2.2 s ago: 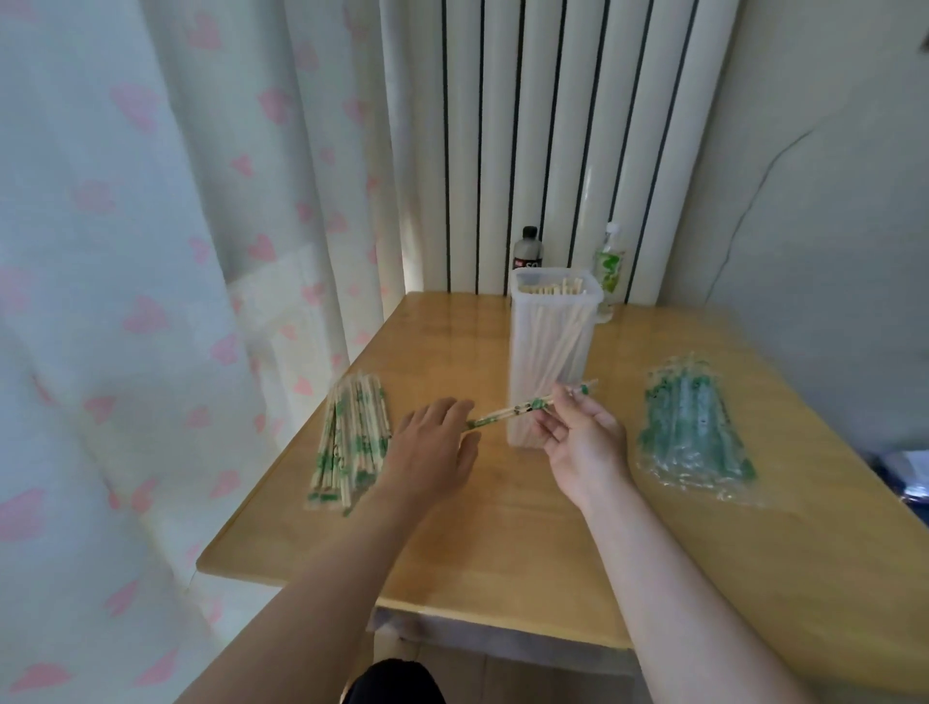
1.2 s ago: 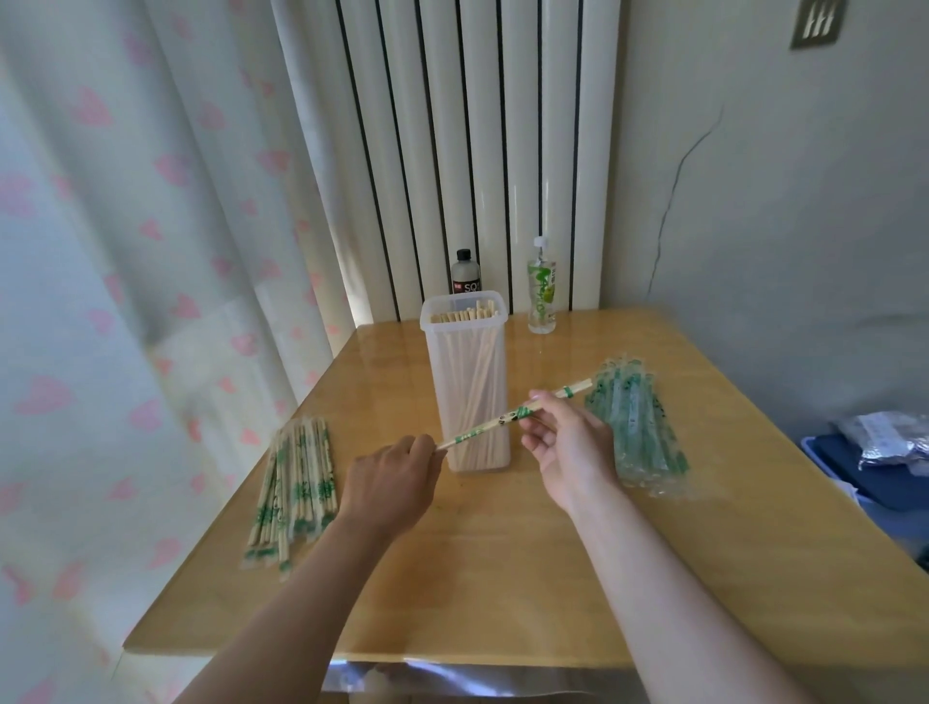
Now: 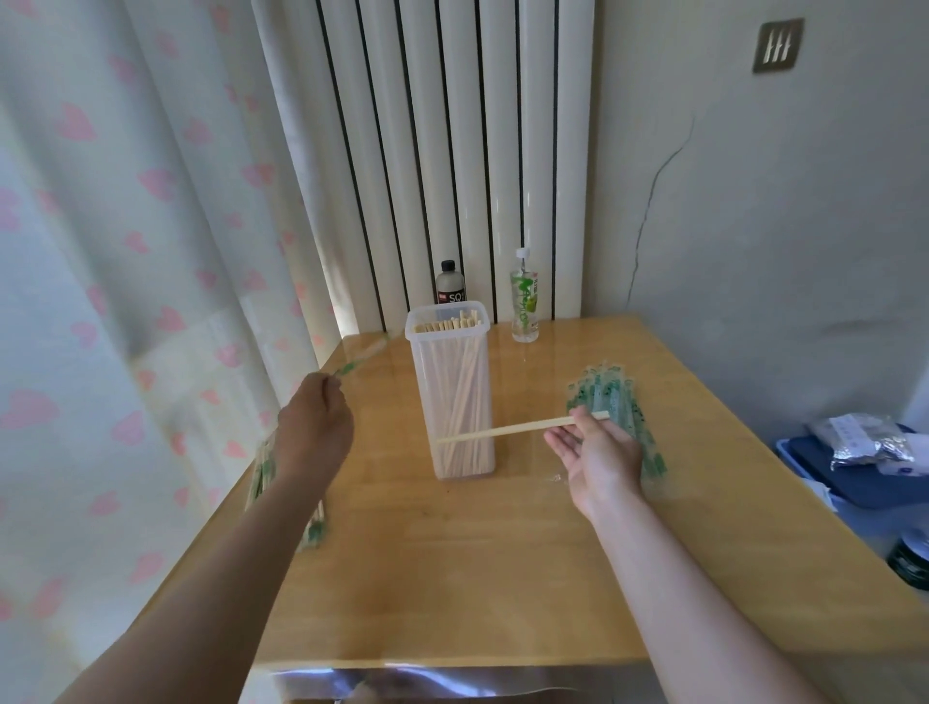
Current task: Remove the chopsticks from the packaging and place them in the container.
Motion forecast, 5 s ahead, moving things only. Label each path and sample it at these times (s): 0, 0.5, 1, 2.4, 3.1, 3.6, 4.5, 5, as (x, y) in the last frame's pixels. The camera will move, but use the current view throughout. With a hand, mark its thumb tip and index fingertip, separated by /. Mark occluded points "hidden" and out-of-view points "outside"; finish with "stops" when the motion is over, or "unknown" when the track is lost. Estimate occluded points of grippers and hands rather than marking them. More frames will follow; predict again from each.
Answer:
pair of wooden chopsticks: (521, 427) (503, 293) (454, 297) hidden hidden hidden hidden hidden
clear green-printed chopstick wrapper: (334, 377) (369, 313) (366, 321) (573, 384) (595, 421) hidden hidden hidden
left hand: (325, 378)/(338, 384) (367, 313)/(387, 328) (363, 324)/(383, 336) (572, 385)/(570, 384) (606, 395)/(598, 400) (593, 391)/(591, 400) (292, 507)/(293, 504) (275, 519)/(286, 519)
right hand: (574, 415)/(566, 418) (564, 261)/(557, 271) (457, 266)/(460, 247) (667, 364)/(665, 386) (685, 439)/(687, 455) (686, 442)/(682, 453) (352, 486)/(345, 503) (290, 517)/(318, 527)

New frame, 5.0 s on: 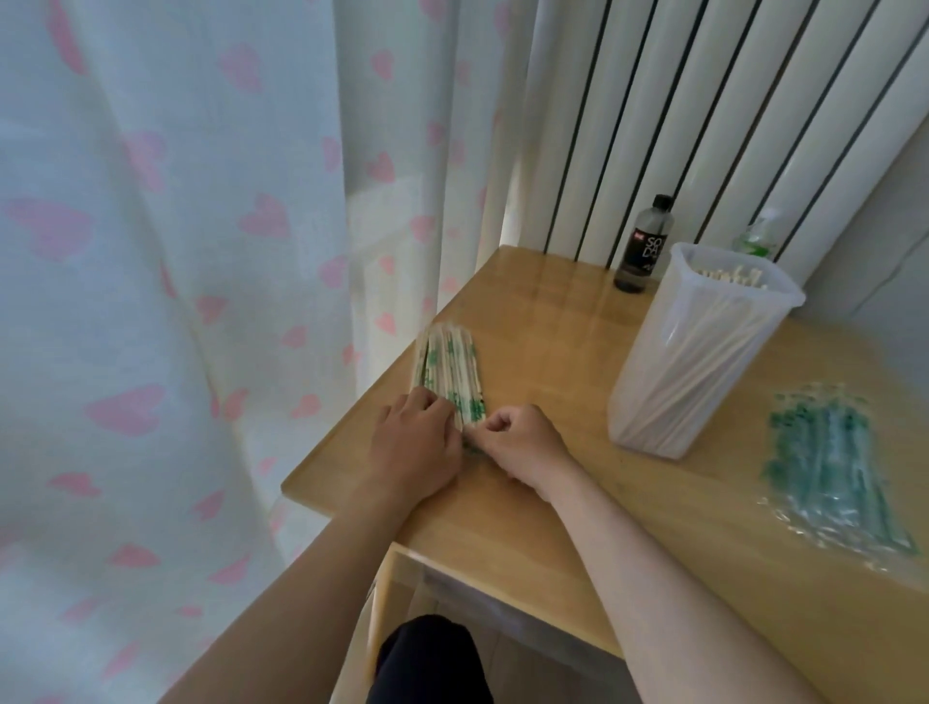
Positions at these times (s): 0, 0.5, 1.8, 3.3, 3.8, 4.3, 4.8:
pair of wooden chopsticks: (473, 377) (482, 389) (778, 409) (888, 400) (915, 210) (719, 269) hidden
clear green-printed chopstick wrapper: (473, 377) (482, 389) (759, 415) (634, 391) (612, 335) (594, 381) (715, 437)
left hand: (451, 420)/(446, 419) (448, 420)/(444, 419) (757, 419)/(710, 447) (630, 396)/(630, 424) (616, 338)/(627, 363) (588, 386)/(589, 411) (701, 441)/(701, 468)
right hand: (461, 422)/(486, 444) (505, 423)/(501, 428) (816, 393)/(811, 389) outside outside (725, 251)/(717, 273) outside/(885, 295)

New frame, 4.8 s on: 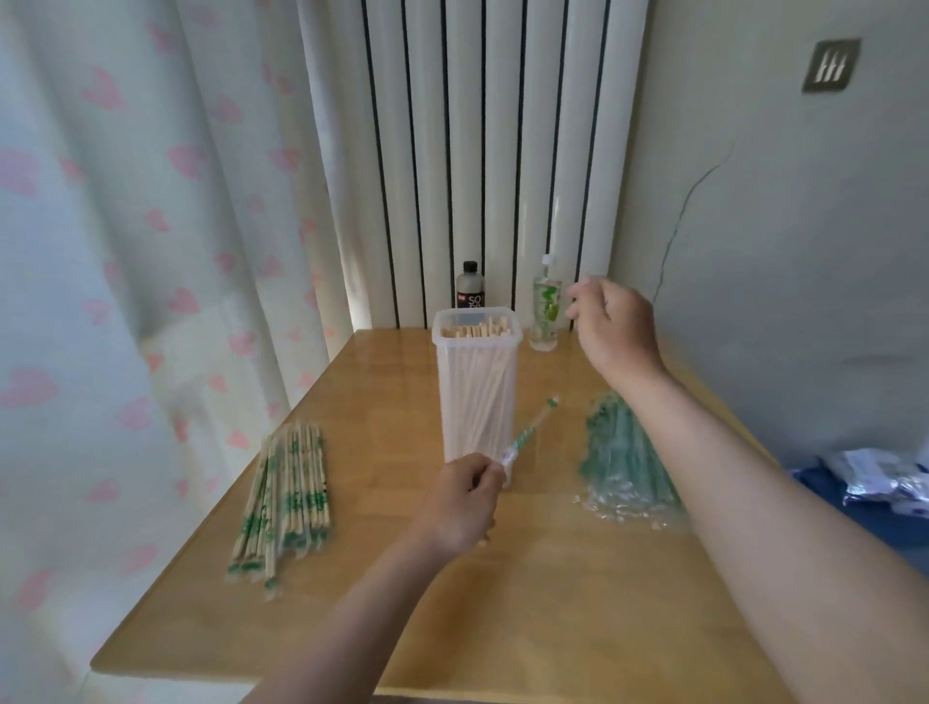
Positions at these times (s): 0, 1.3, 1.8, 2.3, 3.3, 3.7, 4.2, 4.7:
pair of wooden chopsticks: hidden hidden hidden (305, 476) (310, 472) (308, 474) (315, 473) (329, 479)
clear green-printed chopstick wrapper: hidden hidden hidden (305, 476) (310, 472) (308, 474) (315, 473) (329, 479)
left hand: (496, 468)/(501, 491) (576, 426)/(573, 433) (495, 462)/(498, 479) (299, 535)/(295, 517) stops
right hand: (590, 276)/(574, 318) (699, 468)/(688, 468) (549, 458)/(532, 467) (333, 513)/(324, 525) (333, 506)/(343, 529) (330, 508)/(341, 523) (335, 512)/(342, 523) (350, 492)/(352, 517)

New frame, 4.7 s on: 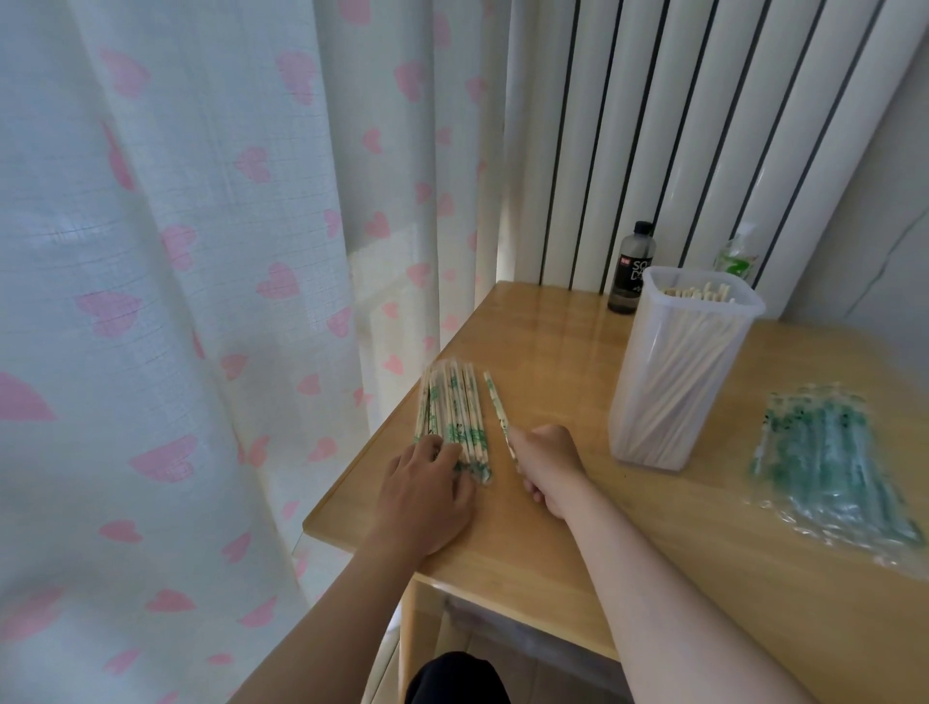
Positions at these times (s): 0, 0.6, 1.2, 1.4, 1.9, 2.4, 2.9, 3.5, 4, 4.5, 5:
pair of wooden chopsticks: (502, 420) (598, 433) (695, 441) (706, 440) (720, 423) (736, 424) (755, 418) (780, 377) (827, 224) (684, 291) hidden
clear green-printed chopstick wrapper: (502, 420) (598, 433) (695, 441) (702, 441) (692, 425) (684, 428) (646, 415) (586, 312) (628, 290) (592, 316) (625, 328)
left hand: (468, 468)/(461, 452) (550, 427)/(539, 420) (694, 444)/(664, 454) (694, 444)/(659, 452) (685, 427)/(648, 436) (672, 427)/(635, 435) (627, 416)/(593, 427) (576, 319)/(570, 358) (614, 298)/(619, 335) (577, 328)/(584, 355) (611, 338)/(617, 363)
right hand: (517, 437)/(518, 461) (643, 448)/(634, 446) (761, 426)/(742, 419) (799, 425)/(771, 420) (791, 408)/(767, 405) (789, 411)/(769, 408) (867, 409)/(833, 407) (899, 369)/(871, 376) outside/(912, 180) (689, 279)/(719, 315) (716, 259)/(699, 291)

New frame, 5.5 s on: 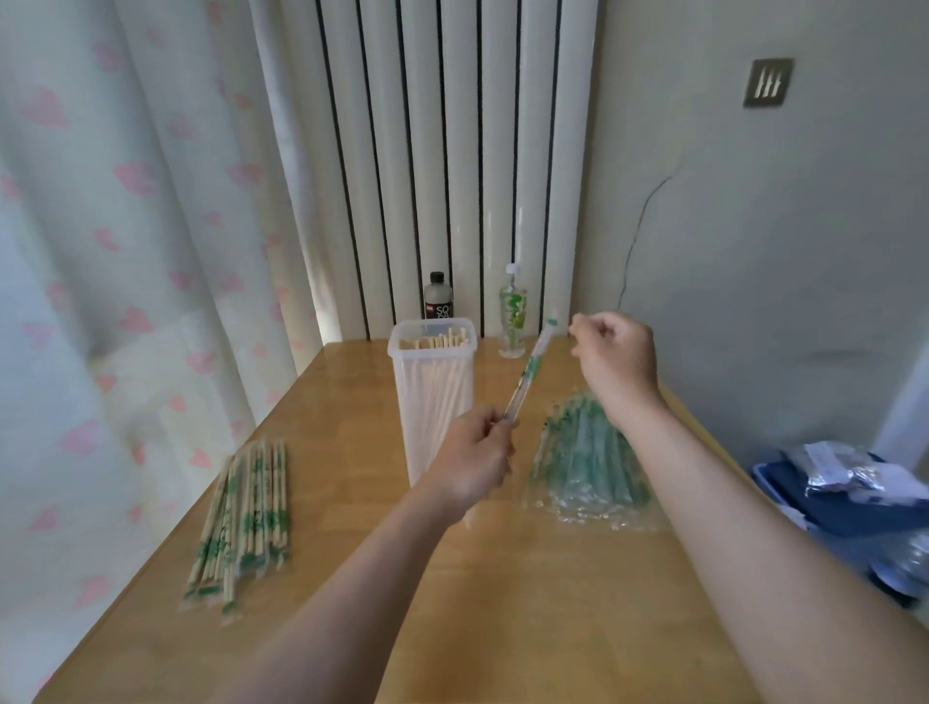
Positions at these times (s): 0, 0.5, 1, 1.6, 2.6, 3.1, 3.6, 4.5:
clear green-printed chopstick wrapper: (514, 406) (546, 431) hidden hidden hidden hidden hidden hidden
pair of wooden chopsticks: hidden hidden hidden hidden hidden hidden (223, 535) (322, 490)
clear green-printed chopstick wrapper: hidden hidden hidden hidden hidden hidden (223, 535) (322, 490)
left hand: (501, 423)/(515, 432) (545, 423)/(540, 419) (549, 427)/(548, 439) (545, 436)/(552, 446) (228, 548)/(227, 541) (217, 564)/(234, 552) (200, 561)/(226, 544) (311, 492)/(311, 490)
right hand: (578, 321)/(570, 344) (670, 469)/(663, 475) (662, 466)/(662, 464) (653, 452)/(649, 458) (289, 535)/(282, 555) (237, 565)/(247, 581) (221, 583)/(238, 591) (361, 472)/(342, 481)

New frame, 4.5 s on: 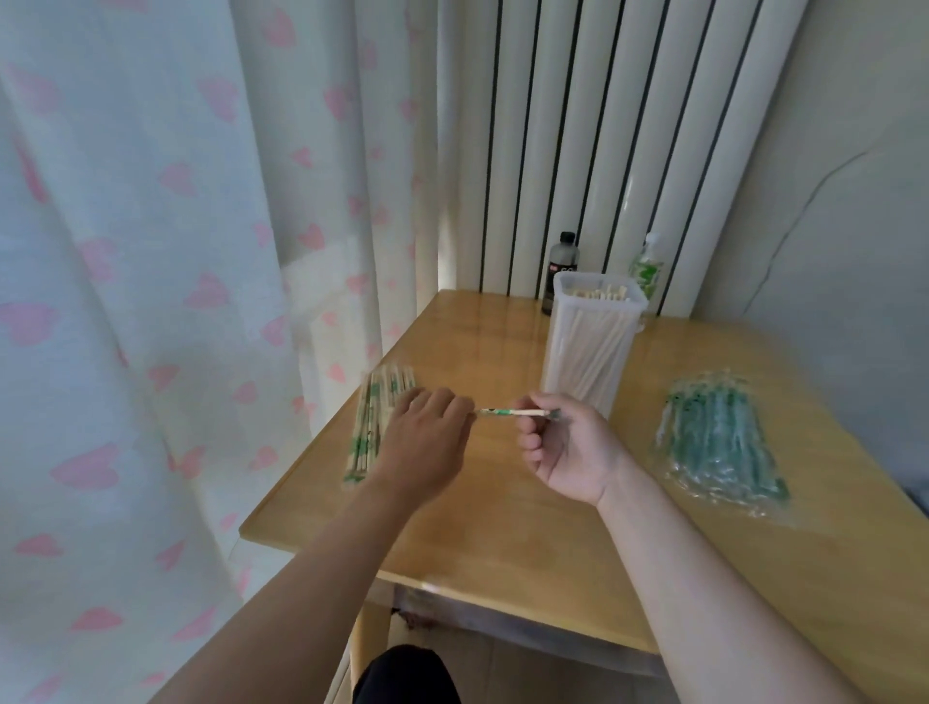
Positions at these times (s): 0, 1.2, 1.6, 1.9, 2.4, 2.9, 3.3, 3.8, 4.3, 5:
pair of wooden chopsticks: (482, 412) (613, 398) (612, 395) (653, 389) (684, 297) (635, 262) (584, 291) hidden hidden hidden
clear green-printed chopstick wrapper: (482, 412) (602, 401) (580, 400) (492, 374) (545, 296) (542, 291) (532, 303) (598, 334) (685, 405) hidden
left hand: (468, 413)/(462, 412) (600, 405)/(579, 417) (575, 404)/(557, 417) (499, 370)/(489, 393) (541, 292)/(542, 326) (537, 295)/(547, 319) (529, 308)/(541, 324) (588, 342)/(604, 355) (684, 400)/(688, 418) (686, 398)/(678, 409)
right hand: (525, 403)/(509, 407) (651, 372)/(640, 374) (694, 366)/(670, 362) (750, 377)/(726, 379) (795, 278)/(767, 285) (658, 204)/(653, 205) (586, 276)/(605, 308) (683, 238)/(656, 265) (853, 459)/(849, 483) (836, 463)/(833, 492)

